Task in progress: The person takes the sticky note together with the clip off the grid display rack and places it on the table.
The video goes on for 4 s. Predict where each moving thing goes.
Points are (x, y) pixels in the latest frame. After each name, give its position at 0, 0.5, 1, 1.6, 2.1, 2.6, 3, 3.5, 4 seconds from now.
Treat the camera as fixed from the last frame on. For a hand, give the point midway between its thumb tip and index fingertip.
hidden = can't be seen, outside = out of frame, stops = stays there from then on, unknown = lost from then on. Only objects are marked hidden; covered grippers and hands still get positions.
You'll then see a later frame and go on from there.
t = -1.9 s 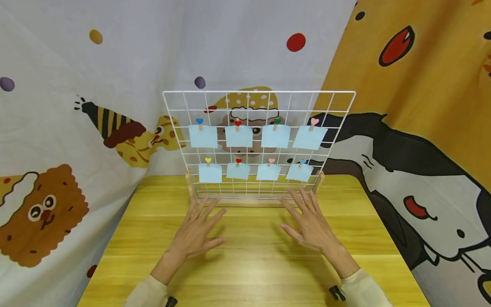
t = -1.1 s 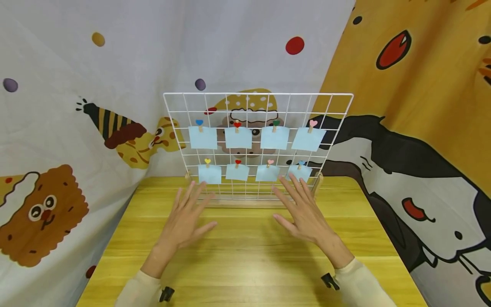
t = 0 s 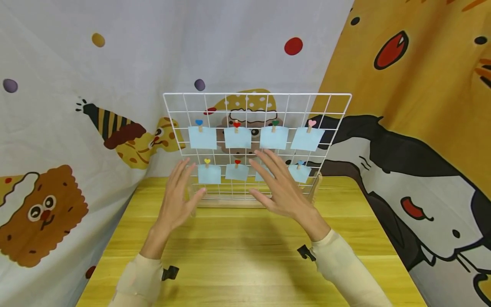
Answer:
left hand: (200, 176) (193, 164) (189, 158) (191, 152) (192, 149) stops
right hand: (250, 175) (240, 164) (229, 155) (217, 142) (210, 135) (202, 129) (198, 127) stops

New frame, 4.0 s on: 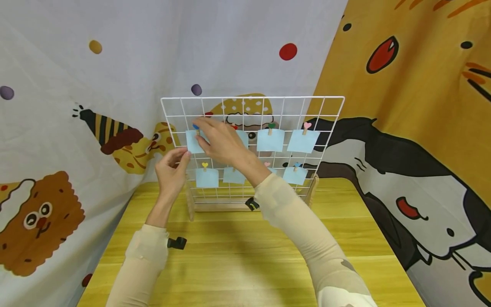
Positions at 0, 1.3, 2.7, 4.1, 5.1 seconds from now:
light blue sticky note: (195, 142) (197, 143) (200, 147) (204, 178) (207, 208)
blue heart wooden clip: (196, 128) (196, 128) (199, 128) (227, 162) (254, 188)
left hand: (189, 151) (191, 150) (191, 155) (192, 186) (197, 218)
right hand: (194, 129) (196, 129) (200, 126) (231, 164) (254, 190)

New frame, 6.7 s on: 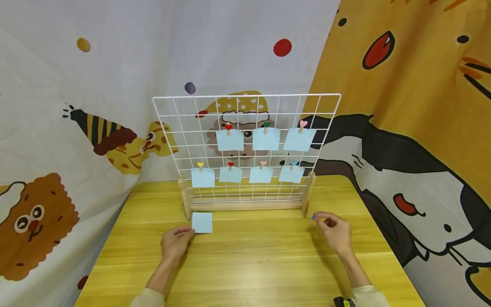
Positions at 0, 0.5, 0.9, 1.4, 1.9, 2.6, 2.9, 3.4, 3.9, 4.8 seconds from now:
left hand: (193, 231) (192, 231) (192, 231) (192, 232) (193, 232) (192, 232) (193, 231) (191, 229) (192, 221) (203, 195)
right hand: (317, 218) (326, 218) (326, 218) (319, 217) (317, 216) (315, 216) (315, 216) (315, 216) (317, 211) (303, 195)

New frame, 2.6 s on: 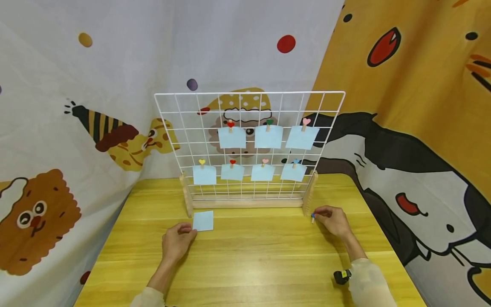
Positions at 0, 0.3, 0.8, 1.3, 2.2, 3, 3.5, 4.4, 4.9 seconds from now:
left hand: (194, 229) (194, 228) (192, 226) (193, 218) (205, 193) (216, 177) (219, 170) (221, 157) (221, 153)
right hand: (317, 215) (316, 214) (317, 215) (319, 210) (305, 193) (288, 182) (275, 170) (252, 151) (246, 141)

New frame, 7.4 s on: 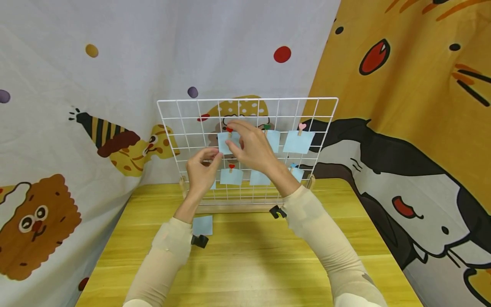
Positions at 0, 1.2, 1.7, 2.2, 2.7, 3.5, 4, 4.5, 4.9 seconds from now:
light blue sticky note: (227, 143) (227, 143) (226, 143) (226, 144) (227, 144) (229, 144) (228, 150) (225, 163) (224, 178)
red heart wooden clip: (229, 131) (228, 130) (228, 130) (228, 130) (228, 130) (229, 130) (234, 133) (241, 147) (252, 162)
left hand: (221, 151) (221, 151) (221, 151) (221, 151) (221, 152) (221, 153) (218, 158) (214, 173) (213, 187)
right hand: (227, 133) (229, 130) (228, 130) (229, 130) (230, 129) (232, 127) (235, 132) (245, 146) (255, 163)

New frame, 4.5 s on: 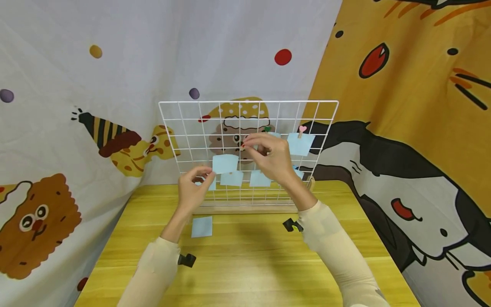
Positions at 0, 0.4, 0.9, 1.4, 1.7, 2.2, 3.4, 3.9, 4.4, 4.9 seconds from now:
light blue sticky note: (226, 164) (225, 179) (224, 193) (220, 204) (220, 212) (222, 220) (223, 224) stops
red heart wooden clip: (242, 148) (253, 162) (265, 179) (278, 193) (289, 203) (300, 214) (328, 223) (327, 226) (320, 226) (317, 225)
left hand: (215, 173) (214, 188) (213, 203) (210, 215) (211, 222) (213, 231) stops
right hand: (245, 147) (255, 164) (268, 181) (280, 195) (290, 204) (303, 215) (331, 223) (330, 226) (324, 224) (321, 223)

